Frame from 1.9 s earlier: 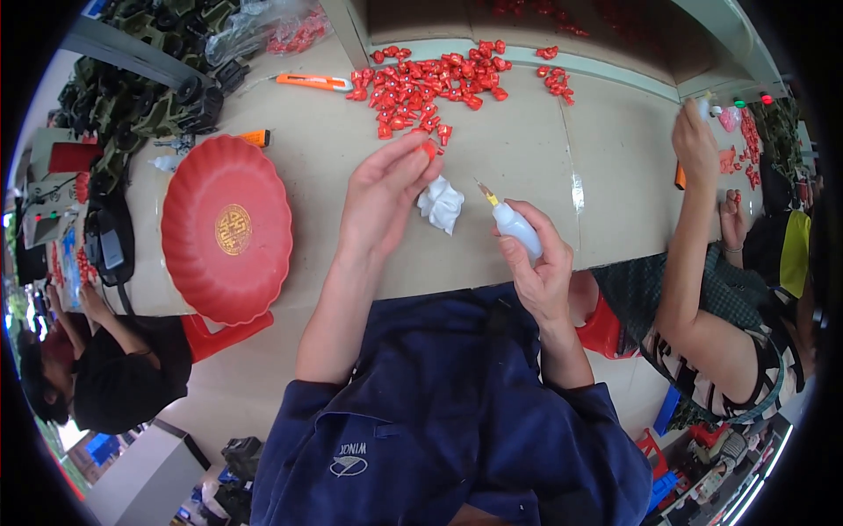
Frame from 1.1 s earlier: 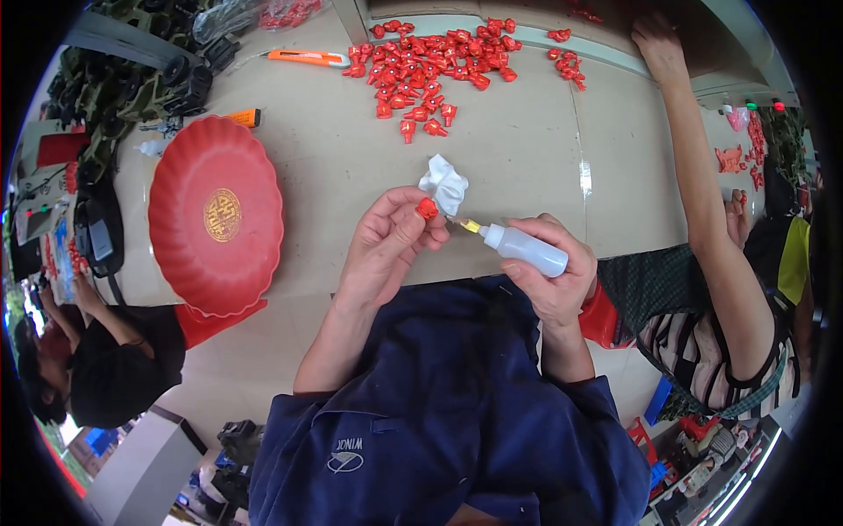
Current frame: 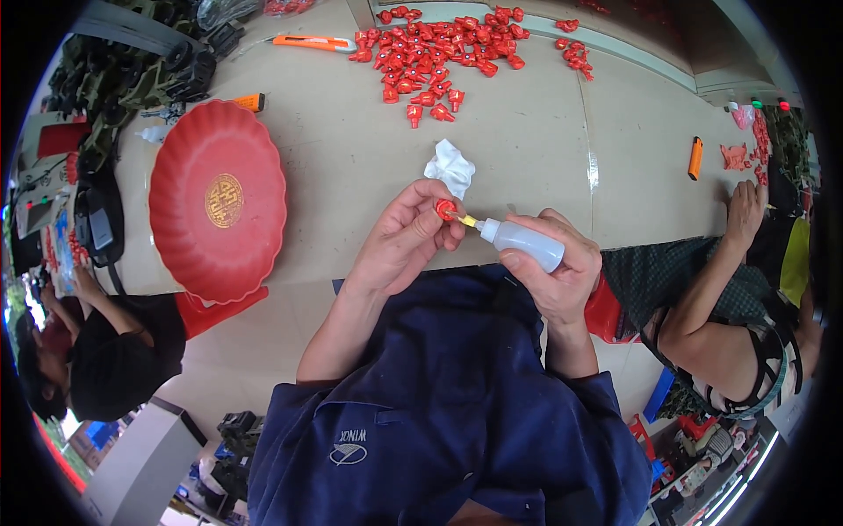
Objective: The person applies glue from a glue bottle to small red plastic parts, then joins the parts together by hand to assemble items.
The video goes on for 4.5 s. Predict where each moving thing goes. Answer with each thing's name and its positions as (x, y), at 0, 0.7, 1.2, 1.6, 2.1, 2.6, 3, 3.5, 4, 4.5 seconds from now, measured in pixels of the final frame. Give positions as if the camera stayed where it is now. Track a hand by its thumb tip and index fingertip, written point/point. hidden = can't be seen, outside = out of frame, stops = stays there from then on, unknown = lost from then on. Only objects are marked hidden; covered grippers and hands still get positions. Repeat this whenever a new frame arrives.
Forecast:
translucent glue bottle with yellow nozzle: (523, 242) (530, 239) (532, 236) (532, 237) (531, 238) (528, 239) (528, 166) (491, 151) stops
red plastic part with stem: (445, 209) (446, 205) (450, 209) (446, 205) (441, 203) (443, 202) (435, 194) (419, 178) (424, 206) (442, 223)
left hand: (437, 209)/(448, 199) (435, 205)/(448, 195) (438, 209)/(451, 198) (436, 211)/(445, 196) (435, 211)/(437, 190) (437, 208)/(436, 188) (423, 198)/(434, 187) (404, 181)/(418, 166) (410, 205)/(424, 197) (426, 221)/(440, 209)
right hand: (499, 255)/(515, 217) (505, 252)/(521, 215) (507, 248)/(524, 211) (507, 248)/(524, 211) (506, 250)/(523, 214) (505, 252)/(522, 216) (515, 179)/(524, 149) (530, 126)/(528, 93) (523, 37)/(522, 24) (577, 143)/(560, 124)

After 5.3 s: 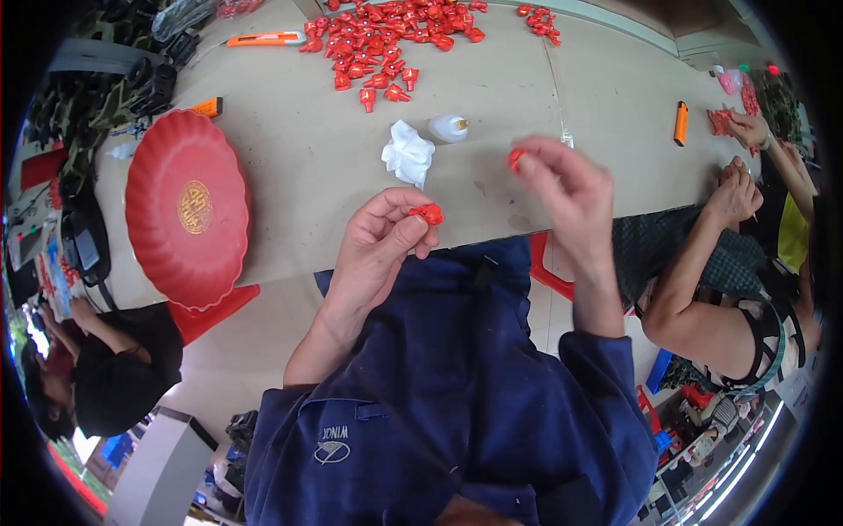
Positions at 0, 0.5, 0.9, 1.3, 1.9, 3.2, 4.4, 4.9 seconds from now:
red plastic part with stem: (428, 213) (444, 217) (444, 216) (446, 228) (437, 229) stops
small red plastic cap part: (515, 159) (463, 210) (459, 210) (463, 226) (453, 226) (451, 234) stops
left hand: (418, 215)/(427, 203) (436, 222)/(441, 203) (435, 221)/(437, 206) (441, 231)/(441, 218) (432, 232)/(433, 222) (429, 239)/(427, 228) stops
right hand: (524, 162)/(516, 150) (471, 215)/(464, 192) (466, 218)/(461, 199) (461, 233)/(465, 215) (453, 232)/(455, 217) (449, 241)/(453, 226) (448, 236)/(449, 221) (448, 235)/(449, 220)

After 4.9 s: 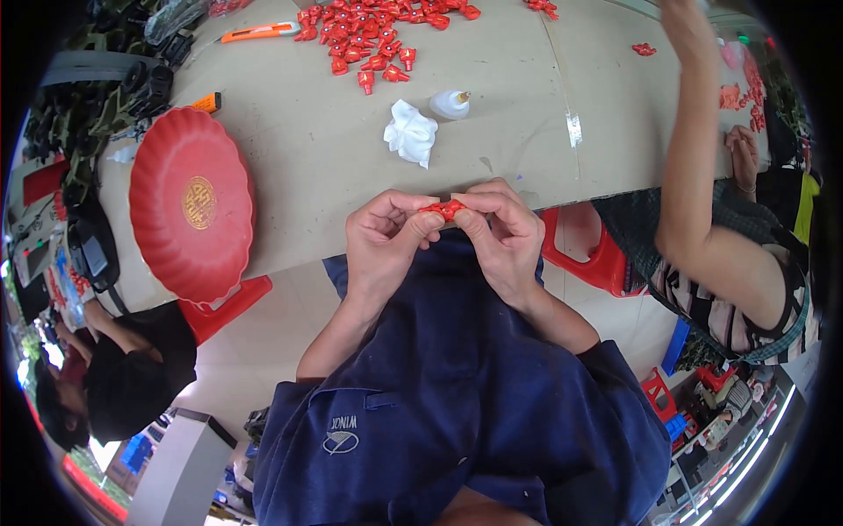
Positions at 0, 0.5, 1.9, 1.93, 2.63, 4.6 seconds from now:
right hand: (455, 213)/(456, 197) (455, 213)/(456, 197) (461, 208)/(455, 190) (461, 209)/(455, 191) (461, 217)/(460, 200) (467, 227)/(467, 209)

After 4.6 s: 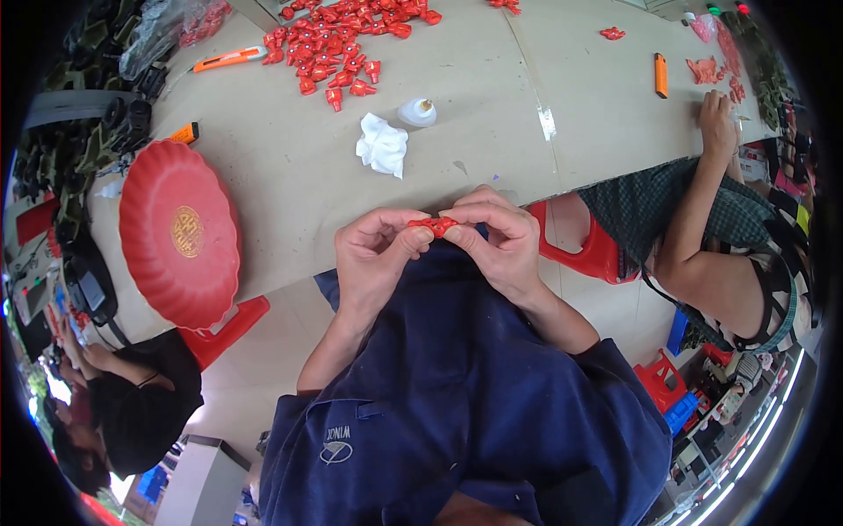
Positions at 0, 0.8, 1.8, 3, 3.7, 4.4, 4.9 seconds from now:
translucent glue bottle with yellow nozzle: (418, 112) (418, 112) (418, 112) (484, 223) (476, 218) (480, 209) (481, 207)
red plastic part with stem: (429, 226) (496, 120) hidden hidden hidden hidden hidden
small red plastic cap part: (447, 225) (513, 121) hidden hidden hidden hidden hidden
red plastic part with stem: (361, 88) (361, 88) hidden (392, 195) (395, 193) (396, 188) (391, 185)
left hand: (422, 228)/(421, 216) (418, 219)/(420, 195) (356, 98)/(365, 80) (373, 199)/(390, 180) (375, 197)/(393, 177) (379, 192)/(393, 174) (376, 192)/(386, 173)
right hand: (447, 233)/(446, 216) (523, 118)/(516, 107) (421, 141)/(419, 92) (459, 238)/(475, 191) (457, 232)/(469, 191) (461, 223)/(474, 184) (462, 220)/(478, 182)

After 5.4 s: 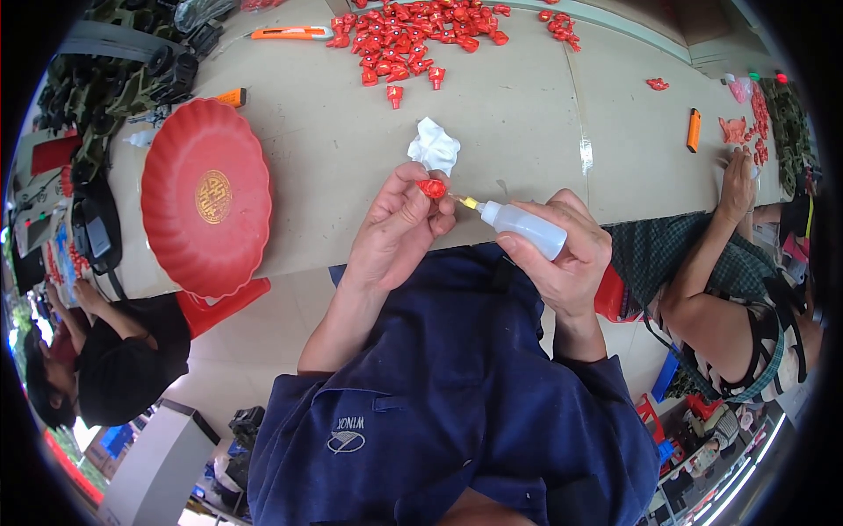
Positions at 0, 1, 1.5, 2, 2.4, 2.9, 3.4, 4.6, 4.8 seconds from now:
translucent glue bottle with yellow nozzle: (524, 229) (500, 114) (495, 120) stops
red plastic part with stem: (433, 188) (437, 192) (439, 194) (443, 200) (456, 203) (458, 204) (468, 212) stops
small red plastic cap part: hidden hidden hidden hidden (555, 128) (547, 140) (488, 211) (498, 217) (494, 217)
left hand: (418, 193)/(424, 174) (419, 192)/(435, 180) (423, 194)/(438, 182) (427, 199)/(440, 188) (438, 200)/(453, 191) (442, 202)/(457, 193) (460, 213)/(470, 197) stops
right hand: (500, 238)/(518, 206) (491, 130)/(504, 103) (562, 84)/(566, 64) (546, 22)/(551, 15) (558, 132)/(561, 119) (549, 149)/(550, 137) (497, 216)/(493, 199) (503, 224)/(504, 207) (503, 222)/(503, 205)

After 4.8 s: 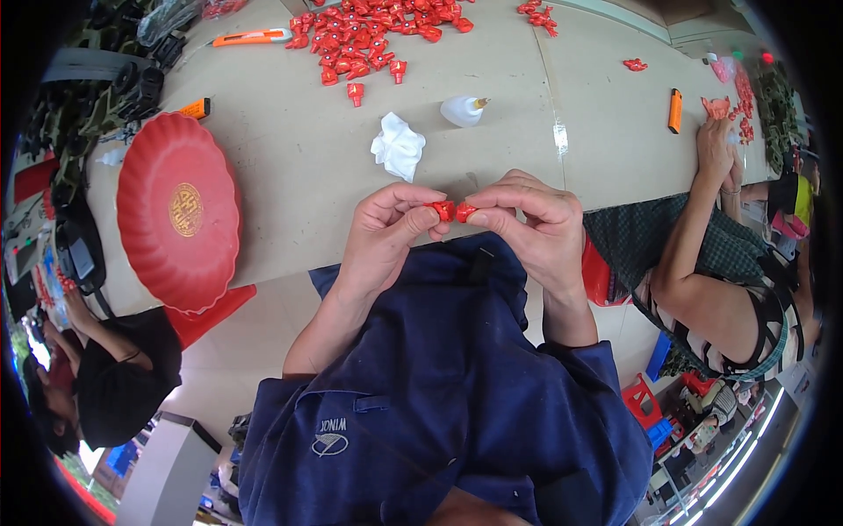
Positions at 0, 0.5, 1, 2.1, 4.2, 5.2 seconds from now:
right hand: (475, 217)/(475, 199) (470, 219)/(469, 201) (466, 220)/(466, 200) (451, 214)/(453, 200) stops

